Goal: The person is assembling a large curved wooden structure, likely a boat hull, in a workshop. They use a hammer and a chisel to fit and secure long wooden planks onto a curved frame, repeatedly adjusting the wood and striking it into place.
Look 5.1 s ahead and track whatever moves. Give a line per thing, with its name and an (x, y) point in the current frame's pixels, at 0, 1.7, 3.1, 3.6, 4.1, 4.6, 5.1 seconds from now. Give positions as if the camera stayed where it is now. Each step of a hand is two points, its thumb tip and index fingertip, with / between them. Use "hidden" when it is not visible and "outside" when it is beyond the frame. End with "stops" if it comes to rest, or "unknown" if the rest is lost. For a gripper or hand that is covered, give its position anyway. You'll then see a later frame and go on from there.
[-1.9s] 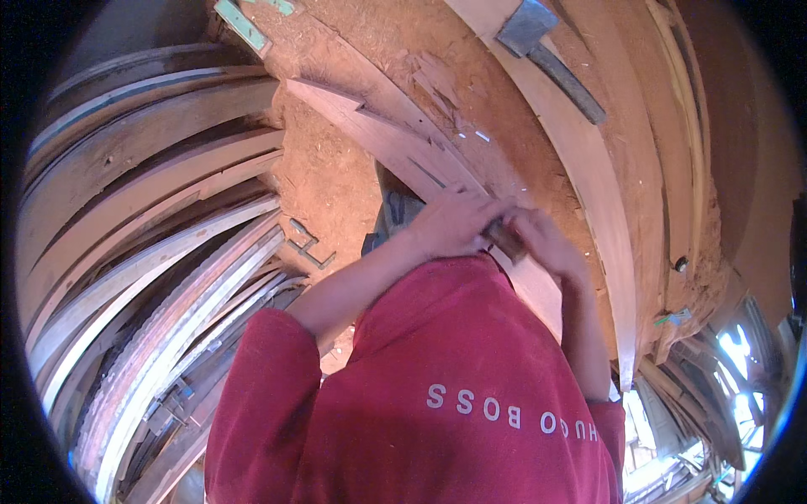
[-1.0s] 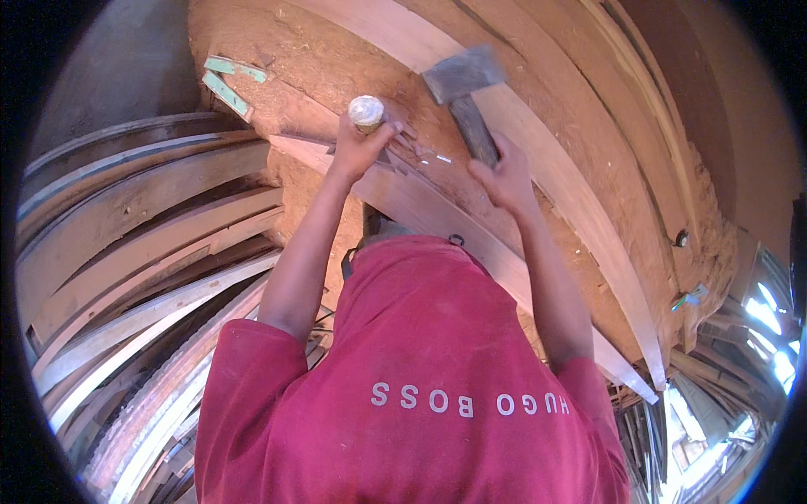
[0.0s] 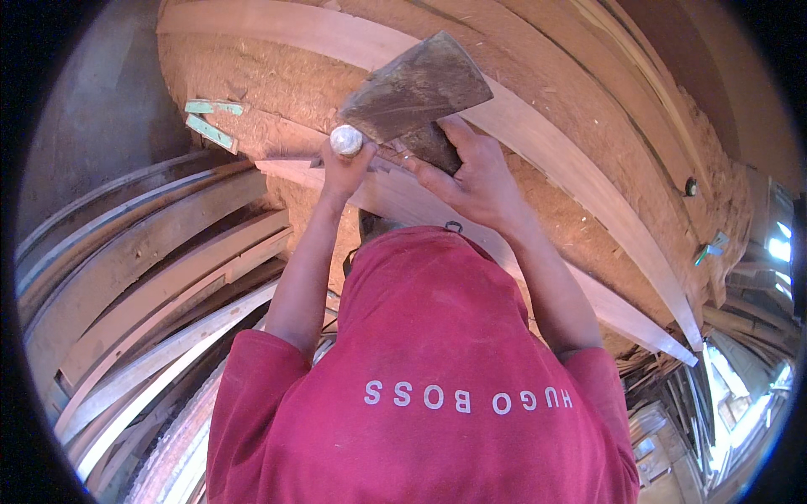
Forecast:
hatchet with dark handle: (422, 111) (421, 127) (374, 178) (411, 130) (353, 160) (361, 183) (382, 127)
chisel with wooden handle: (345, 142) (331, 153) hidden (315, 150) (310, 149) (304, 149) (299, 148)
left hand: (370, 143)/(358, 133) (354, 153)/(342, 143) (368, 171)/(362, 170) (341, 150)/(336, 147) (359, 166)/(351, 156) (355, 173)/(349, 166) (325, 145)/(320, 142)
right hand: (414, 166)/(423, 123) (428, 177)/(440, 146) (389, 200)/(384, 162) (422, 171)/(438, 156) (378, 177)/(376, 153) (380, 191)/(365, 156) (406, 166)/(409, 139)

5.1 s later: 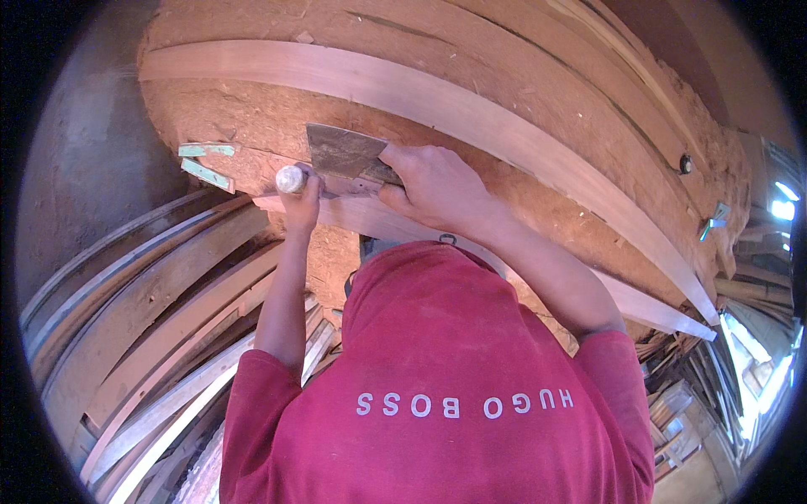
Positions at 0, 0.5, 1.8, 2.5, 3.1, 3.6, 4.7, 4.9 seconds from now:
hatchet with dark handle: (359, 159) (326, 186) (336, 193) (452, 154) (413, 162) (363, 179) (389, 211) (416, 197)
chisel with wooden handle: (291, 181) hidden (330, 209) (334, 190) (333, 184) hidden (369, 207) (356, 200)
left hand: (315, 176)/(310, 174) (334, 187)/(323, 173) (351, 193)/(343, 187) (356, 185)/(348, 183) (357, 183)/(350, 182) (369, 186)/(355, 170) (381, 210)/(375, 197) (360, 203)/(349, 190)
right hand: (385, 192)/(386, 165) (353, 202)/(353, 177) (366, 210)/(354, 180) (450, 195)/(462, 180) (420, 207)/(431, 187) (383, 219)/(386, 193) (414, 236)/(405, 205) (420, 230)/(423, 207)

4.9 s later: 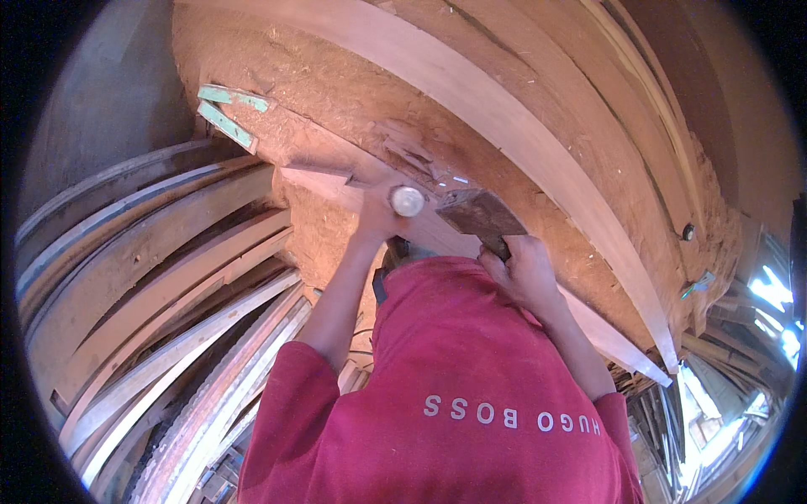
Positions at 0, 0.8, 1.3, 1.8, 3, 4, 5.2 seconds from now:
hatchet with dark handle: (485, 223) (367, 206) (388, 235) (496, 188) (583, 200) (590, 204) (590, 204)
chisel with wooden handle: (406, 202) (341, 183) (357, 200) (231, 152) (298, 249) (486, 268) (571, 207)
long wooden plank with notched end: (454, 237) (454, 237) (454, 237) (454, 237) (454, 237) (573, 323) (562, 303)
left hand: (409, 204)/(403, 189) (368, 189)/(358, 185) (375, 198)/(365, 194) (254, 151)/(249, 156) (311, 250)/(298, 249) (472, 253)/(494, 236) (550, 194)/(563, 166)
right hand: (484, 256)/(489, 234) (401, 234)/(395, 193) (415, 248)/(406, 216) (491, 225)/(503, 201) (569, 214)/(579, 199) (567, 314)/(577, 308) (489, 369)/(490, 365)

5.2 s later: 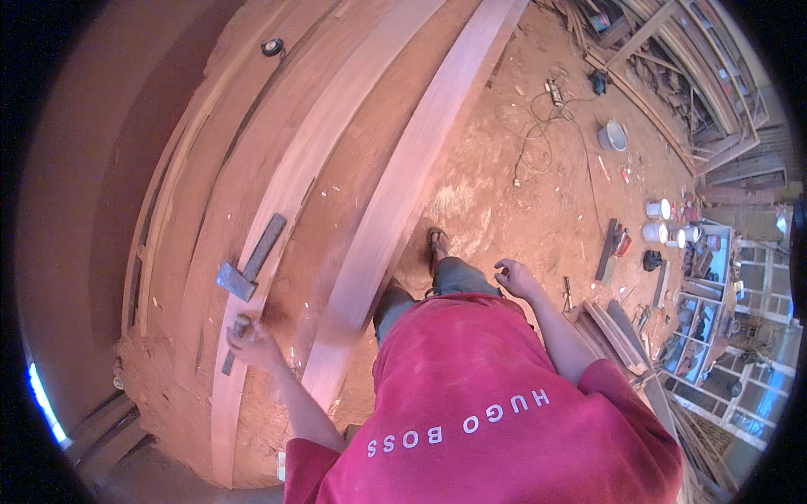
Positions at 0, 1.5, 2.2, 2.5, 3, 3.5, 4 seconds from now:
chisel with wooden handle: (236, 340) (238, 315) stops
long wooden plank with notched end: (403, 189) (403, 189) (403, 189) (403, 189) (453, 73) (462, 65) (466, 59)
left hand: (255, 317)/(230, 322) (379, 106)/(375, 112) (489, 50)/(489, 50) (500, 69)/(496, 75) (507, 64)/(491, 73) (476, 61)/(452, 67) (491, 60)/(454, 50)
right hand: (497, 277)/(498, 268) (571, 180)/(570, 179) (550, 90)/(549, 91) (532, 30)/(527, 26) (498, 3)/outside (496, 8)/outside (503, 6)/outside

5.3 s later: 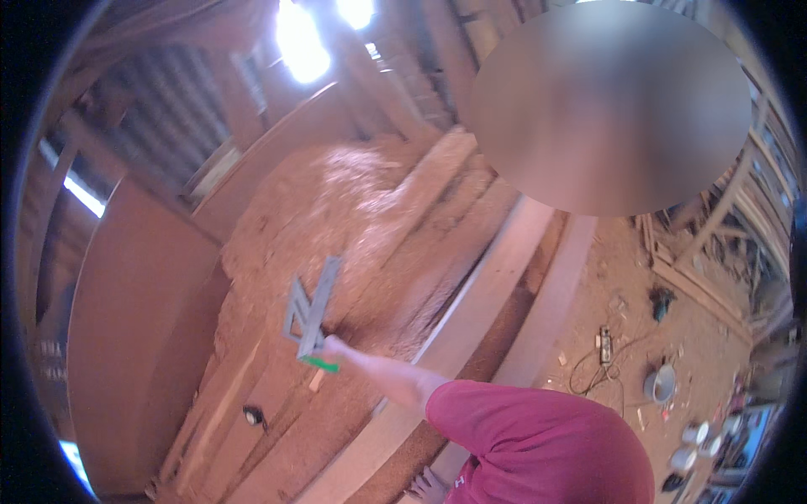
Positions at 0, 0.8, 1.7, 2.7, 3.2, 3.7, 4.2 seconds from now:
green-handled try square and triangle square: (313, 318) (647, 422) outside hidden hidden hidden hidden
left hand: (446, 474)/(416, 461) (440, 477)/(408, 460) (628, 476)/(623, 468) unknown
right hand: (304, 355)/(312, 350) (618, 429)/(608, 428) outside unknown

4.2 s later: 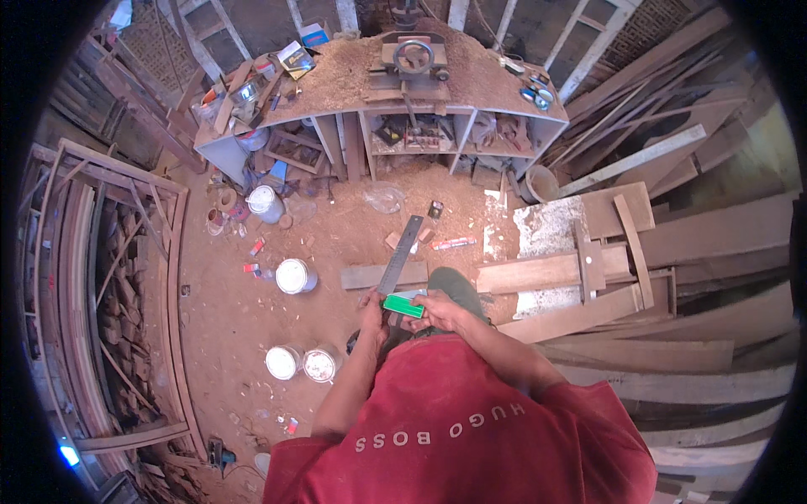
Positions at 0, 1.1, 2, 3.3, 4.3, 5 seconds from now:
green-handled try square and triangle square: (400, 277) (413, 129) (407, 132) hidden hidden hidden
left hand: (380, 295)/(380, 289) (435, 324)/(434, 332) (445, 314)/(448, 318) (407, 457)/(414, 449) outside outside
right hand: (411, 297)/(405, 301) (431, 146)/(432, 144) (435, 234)/(435, 229) (286, 401)/(286, 395) outside outside

